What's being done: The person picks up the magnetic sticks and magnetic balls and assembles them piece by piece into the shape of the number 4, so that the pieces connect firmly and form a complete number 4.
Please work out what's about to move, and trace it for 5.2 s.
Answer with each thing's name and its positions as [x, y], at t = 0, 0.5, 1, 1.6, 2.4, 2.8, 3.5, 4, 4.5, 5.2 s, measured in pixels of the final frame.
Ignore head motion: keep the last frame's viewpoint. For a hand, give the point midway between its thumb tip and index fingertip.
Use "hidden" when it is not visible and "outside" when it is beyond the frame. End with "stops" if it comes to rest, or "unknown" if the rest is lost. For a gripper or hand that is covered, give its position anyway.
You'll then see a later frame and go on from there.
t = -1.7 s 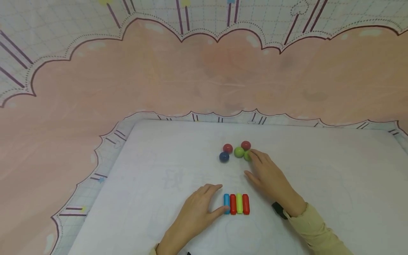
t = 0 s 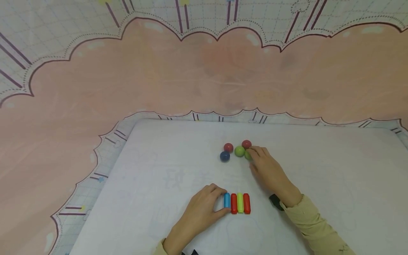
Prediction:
light blue magnetic stick: [227, 202] [222, 198] [221, 196] [222, 197] [221, 192] [223, 188] [226, 183] [230, 180] [231, 179] [234, 177]
green magnetic ball: [248, 154] [248, 154] [248, 154] [249, 157] [253, 160] [254, 162] [254, 167] [252, 170] [250, 172] [248, 173]
left hand: [224, 201] [219, 197] [217, 198] [217, 199] [216, 194] [218, 190] [221, 185] [225, 182] [226, 181] [228, 178]
right hand: [244, 159] [246, 158] [245, 157] [245, 159] [247, 161] [248, 164] [250, 169] [247, 172] [246, 174] [243, 176]

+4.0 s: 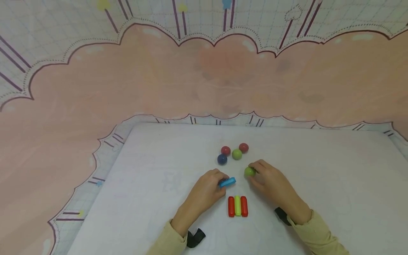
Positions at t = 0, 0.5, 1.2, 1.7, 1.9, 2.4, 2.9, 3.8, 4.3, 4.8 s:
left hand: [223, 184] [224, 183] [226, 180] [226, 180] [226, 179] [226, 177] [224, 170] [220, 158] stops

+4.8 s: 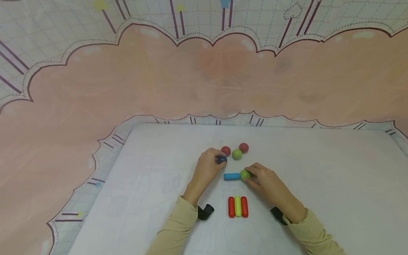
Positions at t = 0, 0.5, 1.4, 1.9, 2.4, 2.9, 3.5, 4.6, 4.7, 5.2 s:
dark blue magnetic ball: [221, 159] [220, 161] [216, 169] [216, 174] stops
left hand: [221, 160] [219, 160] [215, 169] [215, 174] stops
right hand: [240, 177] [240, 176] [240, 177] [239, 177] [238, 177] [238, 178] [238, 175] [228, 188] [227, 192] [224, 203]

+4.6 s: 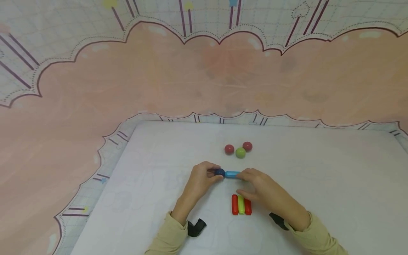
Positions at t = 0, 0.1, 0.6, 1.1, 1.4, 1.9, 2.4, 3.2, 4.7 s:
red magnetic stick: [235, 205] [235, 205] [235, 205] [235, 205] [235, 204] [234, 202] [233, 193] [232, 176] [224, 162]
right hand: [232, 186] [231, 190] [228, 201] [228, 206] [228, 206] [226, 203] [227, 192] [226, 177] [218, 163]

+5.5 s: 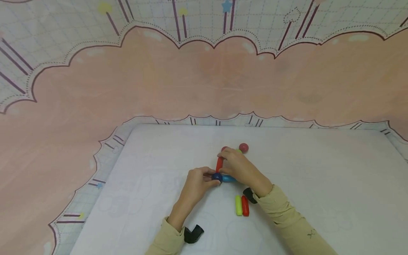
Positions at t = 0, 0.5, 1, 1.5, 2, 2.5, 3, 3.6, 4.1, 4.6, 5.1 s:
right hand: [214, 165] [213, 164] [213, 165] [213, 165] [215, 166] [220, 176] [228, 188] [234, 201] [235, 207] stops

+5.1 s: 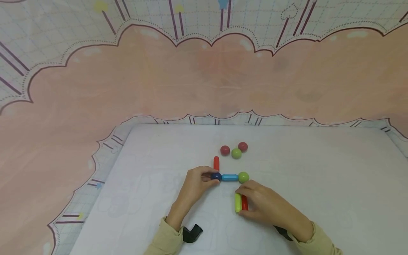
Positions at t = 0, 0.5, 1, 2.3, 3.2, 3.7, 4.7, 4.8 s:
yellow-green magnetic stick: [238, 203] [241, 194] [242, 184] [245, 166] [245, 164] [244, 165] stops
right hand: [234, 203] [237, 195] [238, 186] [242, 168] [241, 165] [241, 166] [238, 167] [237, 168]

